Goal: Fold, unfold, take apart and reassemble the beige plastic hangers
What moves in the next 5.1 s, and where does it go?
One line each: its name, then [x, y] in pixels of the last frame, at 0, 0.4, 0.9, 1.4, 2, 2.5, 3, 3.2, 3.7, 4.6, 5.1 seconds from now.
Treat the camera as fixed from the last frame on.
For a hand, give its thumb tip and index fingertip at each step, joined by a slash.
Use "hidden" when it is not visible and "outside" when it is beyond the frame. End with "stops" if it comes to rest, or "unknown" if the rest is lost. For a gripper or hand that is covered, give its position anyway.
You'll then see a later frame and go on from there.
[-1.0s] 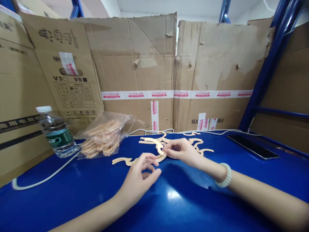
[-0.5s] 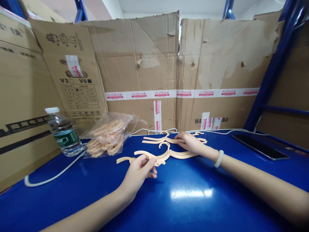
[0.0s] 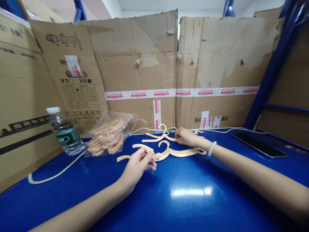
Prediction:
beige plastic folding hanger: [164, 136] [172, 131] [176, 145] [175, 146] [173, 152] [170, 155] [168, 148] [171, 139] [166, 151] [168, 154] [169, 153]
beige hanger end piece: [145, 149] [132, 147] [129, 150] [132, 152] [132, 153] [128, 152] [123, 152] [124, 152] [126, 165] [131, 158] [131, 157]
left hand: [157, 151]/[154, 156] [148, 152]/[140, 154] [139, 152]/[136, 155] [142, 154]/[138, 159] [142, 156]/[138, 160] [141, 157]/[134, 160] [140, 154]/[134, 156] [138, 154]/[138, 153] [152, 199]/[163, 187] [141, 177]/[158, 175] [143, 174]/[156, 176]
right hand: [173, 139]/[176, 138] [186, 138]/[182, 137] [188, 150]/[184, 149] [188, 151]/[184, 149] [188, 151]/[182, 151] [188, 155]/[181, 153] [187, 157]/[178, 153] [186, 152]/[182, 149] [185, 160]/[184, 162] [188, 157]/[186, 159] [189, 157]/[186, 159]

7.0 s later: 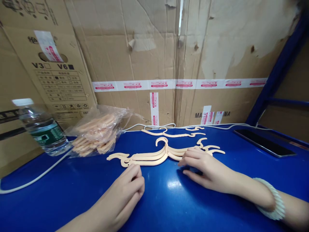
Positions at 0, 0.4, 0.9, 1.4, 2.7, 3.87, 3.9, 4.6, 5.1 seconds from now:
beige plastic folding hanger: [163, 133] [163, 133] [163, 133] [163, 133] [163, 133] [164, 133] [163, 133] [172, 134] [178, 145]
beige hanger end piece: [195, 129] [195, 129] [195, 129] [195, 129] [188, 126] [133, 153] [132, 153] [106, 155] [117, 153]
left hand: [138, 183]/[137, 203] [139, 184]/[137, 202] [139, 187]/[140, 204] [139, 184]/[142, 195] [139, 187]/[141, 205] [137, 163]/[135, 171] [135, 162]/[134, 170] [130, 156]/[126, 158] [131, 157]/[129, 161]
right hand: [186, 170]/[180, 170] [185, 170]/[180, 170] [185, 170]/[181, 170] [188, 159]/[184, 159] [183, 126]/[184, 124] [173, 137]/[175, 137] [173, 136]/[176, 137] [189, 148]/[185, 145] [191, 149]/[190, 147]

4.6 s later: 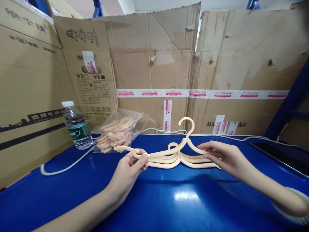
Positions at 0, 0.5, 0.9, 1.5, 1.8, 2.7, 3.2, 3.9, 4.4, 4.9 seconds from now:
beige plastic folding hanger: [179, 159] [179, 159] [179, 159] [179, 159] [179, 159] [179, 159] [180, 159] [177, 145] stops
beige plastic folding hanger: [187, 139] [194, 150] [191, 157] [186, 161] [185, 156] [182, 155] [182, 161] [177, 147] stops
beige plastic folding hanger: [179, 156] [179, 156] [179, 156] [179, 156] [179, 156] [179, 156] [180, 155] [176, 142] stops
beige plastic folding hanger: [179, 153] [179, 153] [179, 153] [179, 153] [179, 153] [179, 153] [179, 153] [177, 140] stops
beige hanger end piece: [137, 158] [137, 158] [137, 158] [137, 158] [137, 158] [137, 158] [137, 159] [141, 147] stops
beige hanger end piece: [132, 151] [140, 151] [141, 151] [137, 152] [135, 152] [140, 169] [134, 168] [140, 151] [144, 148] [144, 148]
left hand: [152, 155]/[146, 157] [151, 156]/[149, 160] [152, 158]/[150, 164] [151, 158]/[143, 162] [151, 158]/[142, 161] [171, 209]/[184, 204] [164, 203]/[172, 175] [167, 172]/[165, 155] [174, 190]/[165, 192] [178, 213]/[165, 211]
right hand: [203, 154]/[200, 151] [206, 155]/[204, 154] [208, 156]/[204, 156] [206, 166]/[204, 165] [206, 167]/[202, 167] [202, 168]/[202, 170] [203, 170]/[199, 170] [182, 156]/[185, 143] [183, 176]/[179, 173] [184, 217]/[179, 219]

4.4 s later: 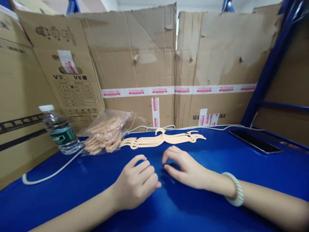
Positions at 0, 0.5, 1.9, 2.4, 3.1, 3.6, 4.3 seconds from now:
beige plastic folding hanger: [164, 140] [164, 140] [164, 140] [164, 140] [164, 140] [164, 141] [169, 132]
left hand: [157, 178]/[152, 181] [160, 196]/[151, 197] [161, 193]/[152, 199] [153, 178]/[154, 187] [151, 176]/[144, 189] [150, 178]/[154, 177] [139, 155]/[134, 149]
right hand: [168, 166]/[164, 164] [166, 198]/[161, 200] [165, 196]/[166, 201] [174, 155]/[179, 159] [187, 142]/[183, 141] [188, 146]/[187, 147] [190, 143]/[191, 145]

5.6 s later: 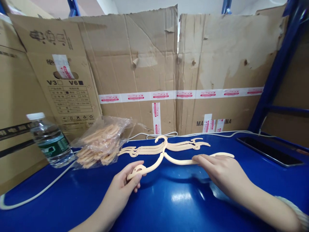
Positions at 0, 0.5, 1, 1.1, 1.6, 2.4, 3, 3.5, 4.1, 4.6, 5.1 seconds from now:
beige plastic folding hanger: [164, 153] [163, 153] [175, 181] [175, 193] [176, 208] [175, 217] [165, 208] [164, 208] [173, 204] [170, 204] [164, 196]
beige hanger end piece: [137, 171] [138, 172] [141, 173] [143, 173] [148, 172] [155, 176] [164, 171] [157, 169] [161, 174] [160, 175] [157, 171]
left hand: [145, 172]/[145, 164] [143, 172]/[144, 163] [147, 173]/[145, 162] [148, 174]/[146, 162] [150, 175]/[148, 162] [163, 197]/[159, 177] [159, 191]/[155, 192] [159, 189]/[156, 191] [155, 208]/[166, 183] [157, 211]/[163, 197] [155, 204]/[158, 191]
right hand: [209, 164]/[194, 162] [198, 164]/[190, 158] [196, 158]/[194, 151] [193, 164]/[191, 157] [190, 179]/[181, 168] [184, 180]/[186, 163] [185, 206]/[171, 192] [188, 212]/[172, 189] [186, 213]/[168, 180] [188, 203]/[171, 191] [187, 208]/[168, 183]

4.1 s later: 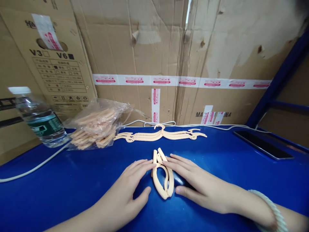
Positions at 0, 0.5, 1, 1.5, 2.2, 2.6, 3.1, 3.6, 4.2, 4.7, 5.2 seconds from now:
beige plastic folding hanger: [165, 184] [163, 184] [157, 177] stops
left hand: [147, 187]/[160, 165] [149, 189]/[156, 178] [148, 183]/[152, 172] [144, 178]/[151, 169] [143, 175]/[149, 169] [144, 175]/[149, 169] [143, 176]/[150, 169] [143, 176]/[150, 169] [142, 176]/[149, 170] [142, 176]/[149, 170] [140, 171]/[146, 166]
right hand: [177, 192]/[162, 163] [180, 184]/[164, 172] [178, 188]/[161, 166] [177, 192]/[162, 166] [181, 208]/[168, 161] [181, 201]/[168, 162] [183, 193]/[168, 163] [183, 193]/[168, 163] [188, 153]/[185, 134] [189, 148]/[184, 145] [190, 146]/[190, 148]

